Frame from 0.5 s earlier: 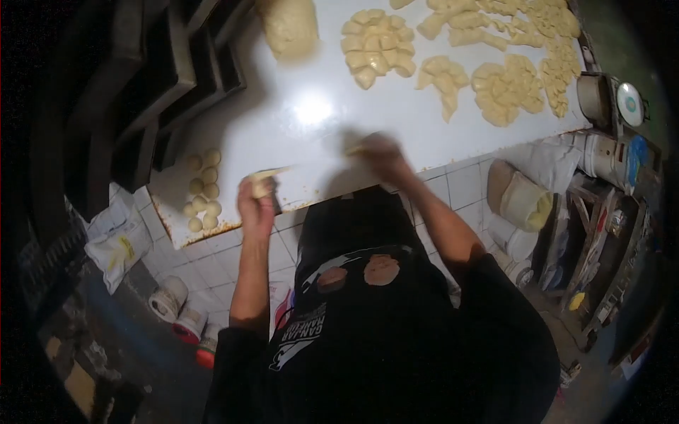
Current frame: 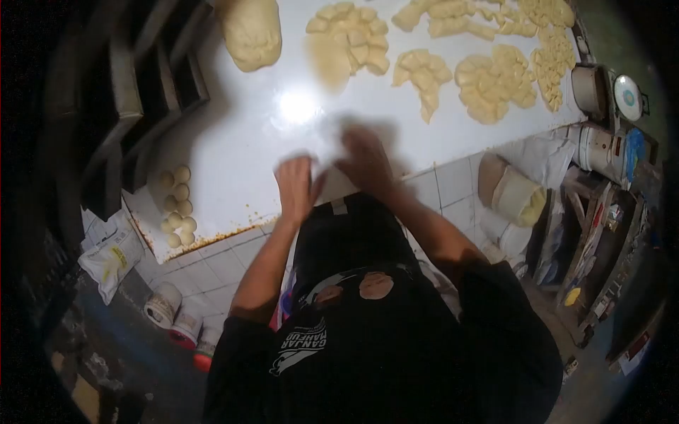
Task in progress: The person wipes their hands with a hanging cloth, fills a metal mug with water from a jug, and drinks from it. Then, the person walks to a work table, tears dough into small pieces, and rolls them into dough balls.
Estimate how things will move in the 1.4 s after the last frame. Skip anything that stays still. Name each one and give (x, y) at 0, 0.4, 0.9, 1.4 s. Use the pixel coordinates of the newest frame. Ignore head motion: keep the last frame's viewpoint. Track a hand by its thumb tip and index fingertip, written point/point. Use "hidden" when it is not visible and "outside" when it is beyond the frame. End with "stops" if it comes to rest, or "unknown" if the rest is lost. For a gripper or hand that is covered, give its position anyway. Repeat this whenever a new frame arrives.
small dough ball: (241, 196) (251, 191) (264, 185) hidden
small dough piece: (344, 139) (361, 124) (342, 139) hidden
left hand: (315, 175)/(308, 163) (309, 175)/(300, 169) (280, 173)/(270, 169) (283, 163)/(271, 158)
right hand: (351, 149)/(354, 138) (362, 114)/(367, 108) (333, 162)/(337, 153) (267, 52)/(271, 45)

